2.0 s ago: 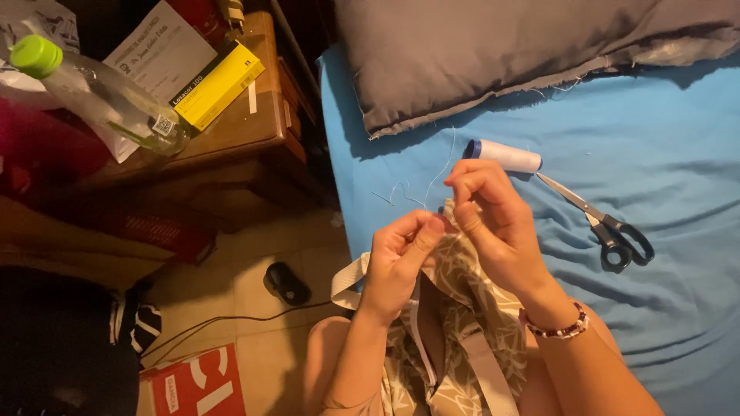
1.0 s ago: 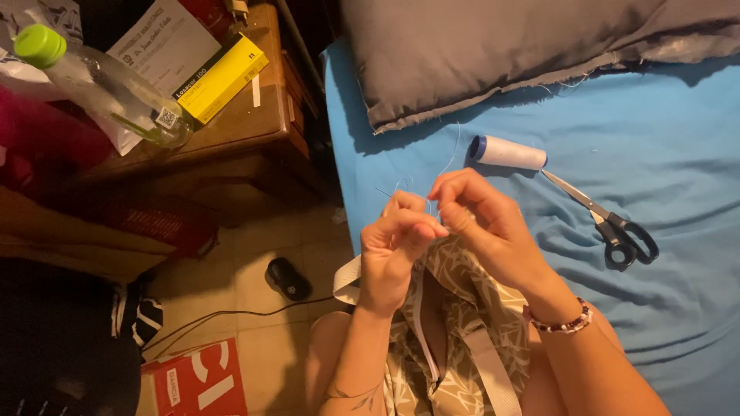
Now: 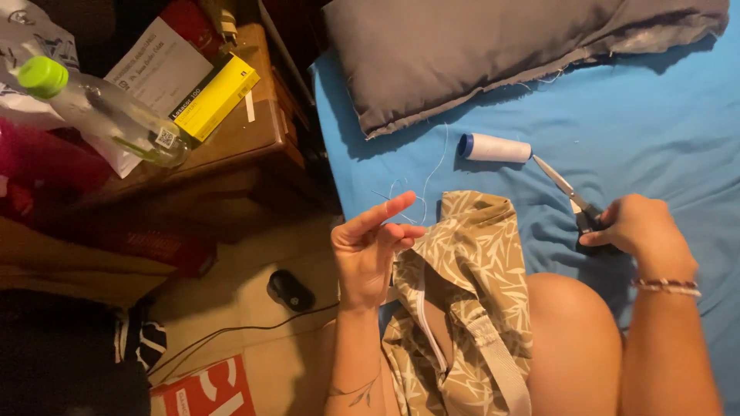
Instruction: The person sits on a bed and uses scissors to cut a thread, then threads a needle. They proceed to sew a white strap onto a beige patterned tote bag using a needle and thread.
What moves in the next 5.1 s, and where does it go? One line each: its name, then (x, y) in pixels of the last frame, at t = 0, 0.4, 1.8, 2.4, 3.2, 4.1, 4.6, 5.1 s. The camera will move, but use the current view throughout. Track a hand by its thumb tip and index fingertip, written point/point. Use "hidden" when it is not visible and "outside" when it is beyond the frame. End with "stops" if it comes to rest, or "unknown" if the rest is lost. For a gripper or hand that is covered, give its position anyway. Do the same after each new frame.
black-handled scissors: (579, 208) (555, 244) (489, 298) (484, 289) (480, 285) (513, 177) stops
needle with white thread: (410, 220) (414, 217) (420, 224) (420, 223) (432, 219) (423, 201) (420, 199) (404, 207)
left hand: (395, 227)/(400, 204) (405, 222)/(424, 211) (419, 229)/(423, 228) (425, 230)/(430, 230) (433, 225)/(439, 224) (404, 200)/(421, 199) (400, 196)/(413, 192) (391, 198)/(402, 190)
right hand: (583, 246)/(601, 229) (544, 264)/(546, 257) (567, 338)/(525, 347) (564, 333)/(526, 346) (549, 333)/(502, 337) (431, 202)/(441, 180) (468, 154)/(464, 141) (406, 213)/(385, 204)

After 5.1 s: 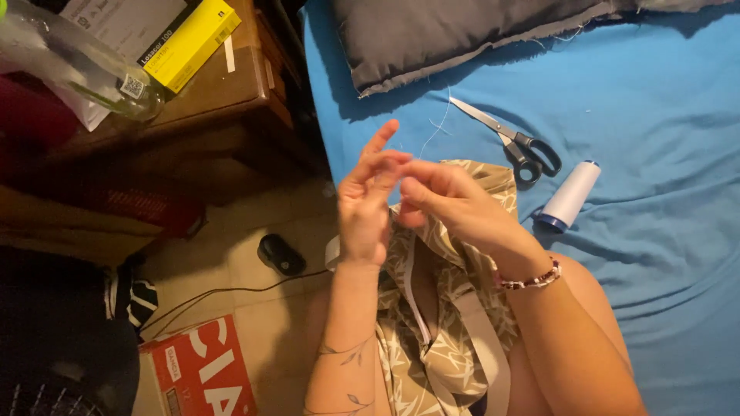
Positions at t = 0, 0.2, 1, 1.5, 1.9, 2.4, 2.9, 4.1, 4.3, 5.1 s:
beige patterned tote bag: (451, 291) (451, 291) (451, 291) (451, 291) (453, 281) (456, 291) (458, 314) (473, 368) (459, 323) (483, 399)
needle with white thread: (401, 173) (409, 173) (486, 135) (547, 150) hidden hidden hidden hidden hidden hidden
left hand: (388, 162)/(400, 154) (320, 169)/(314, 158) (303, 151)/(313, 150) (385, 173)/(378, 157) (383, 226)/(374, 219) (385, 215)/(375, 232) (469, 315)/(433, 316) (412, 337)/(399, 345) (432, 361)/(434, 359) (262, 399)/(230, 366)
right hand: (403, 180)/(381, 168) (456, 160)/(443, 190) (663, 76)/(634, 99) (720, 83)/(718, 86) (539, 123)/(521, 145) (471, 164)/(495, 168) (449, 188)/(467, 174) (488, 336)/(531, 296) (457, 312)/(473, 282) (547, 146)/(547, 149)

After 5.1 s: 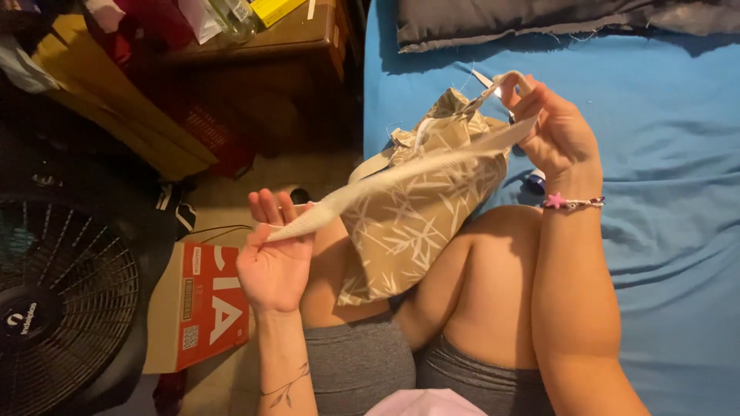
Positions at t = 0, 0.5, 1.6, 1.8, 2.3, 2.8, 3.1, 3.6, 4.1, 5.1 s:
beige patterned tote bag: (422, 202) (423, 208) (426, 228) (428, 218) (430, 214) (435, 218) (426, 202) (441, 197) (455, 189) (443, 186)
left hand: (268, 227)/(252, 194) (283, 246)/(274, 223) (388, 261)/(377, 255) (410, 266)/(398, 243) (389, 194)/(387, 188) (392, 137)/(394, 136) (411, 131)/(409, 121) (424, 177)/(423, 179) (416, 189)/(421, 195) (399, 181)/(400, 155)
right hand: (529, 84)/(529, 88) (529, 89)/(558, 103) (400, 230)/(406, 197) (425, 239)/(428, 200) (516, 100)/(535, 114) (451, 106)/(474, 120) (423, 113)/(454, 112) (515, 70)/(537, 93) (581, 51)/(604, 91) (513, 83)/(518, 106)

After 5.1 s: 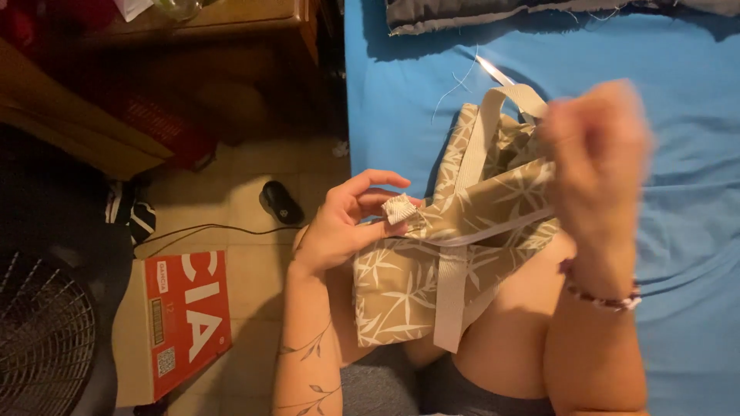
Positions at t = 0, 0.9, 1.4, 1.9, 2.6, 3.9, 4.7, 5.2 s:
beige patterned tote bag: (462, 231) (459, 222) (452, 199) (459, 180) (447, 184) (447, 189) stops
left hand: (407, 225)/(406, 190) (427, 177)/(427, 157) (428, 147)/(431, 142) (415, 157)/(419, 151) (416, 165)/(419, 151) (418, 164)/(420, 151) (419, 170)/(419, 151) (419, 170)/(420, 154)
right hand: (556, 105)/(560, 134) (456, 143)/(495, 152) (541, 99)/(527, 123) (573, 142)/(547, 144) (466, 123)/(440, 142) (447, 140)/(431, 151) (441, 141)/(432, 154) (440, 143)/(432, 157)

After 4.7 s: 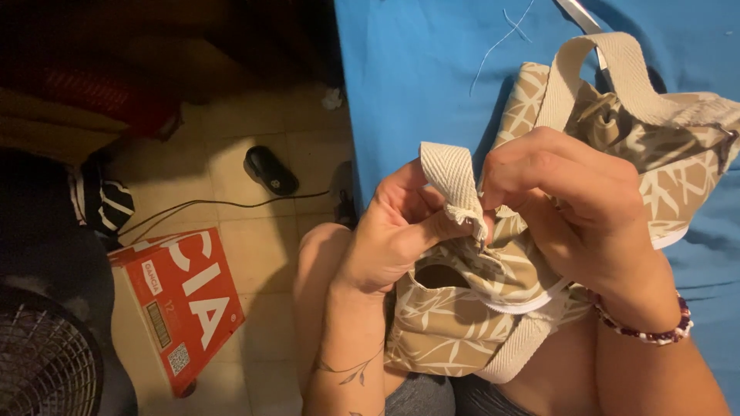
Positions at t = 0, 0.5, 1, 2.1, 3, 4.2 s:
beige patterned tote bag: (520, 260) (518, 260) (518, 261) (507, 259) (537, 237) (534, 240)
needle with white thread: (482, 199) (482, 201) (483, 204) (484, 210) hidden (594, 134)
left hand: (472, 220)/(467, 179) (473, 222)/(470, 187) (473, 226)/(475, 191) (462, 209)/(458, 159) (440, 175)/(430, 151) (447, 185)/(437, 156)
right hand: (509, 171)/(494, 197) (505, 170)/(495, 201) (495, 178)/(493, 204) (490, 203)/(504, 177) unknown

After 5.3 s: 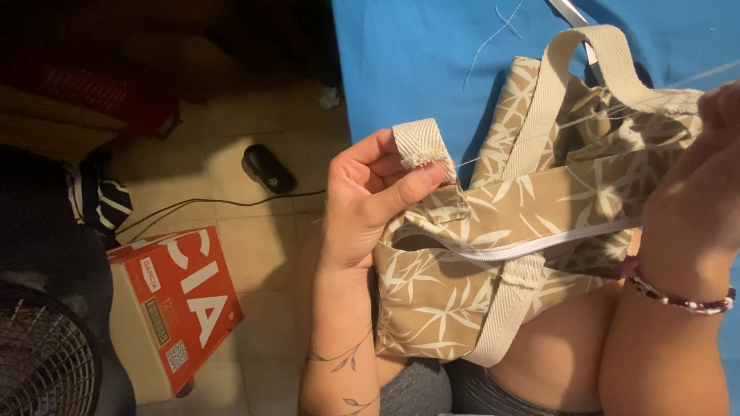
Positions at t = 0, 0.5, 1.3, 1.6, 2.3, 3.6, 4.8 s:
beige patterned tote bag: (523, 220) (500, 228) (490, 228) (490, 226) (492, 227) (498, 244) (513, 224)
needle with white thread: (578, 121) (469, 168) (463, 174) (461, 173) (461, 175) (469, 199) (515, 146)
left hand: (441, 175)/(430, 146) (436, 179)/(427, 154) (446, 188)/(430, 157) (445, 187)/(429, 157) (445, 181)/(434, 146) (451, 188)/(433, 155) (436, 174)/(413, 154)
right hand: (734, 100)/outside (525, 134)/(497, 150) (517, 135)/(469, 156) (513, 137)/(466, 159) (522, 141)/(466, 158) (464, 205)/(548, 188) (686, 75)/(682, 50)

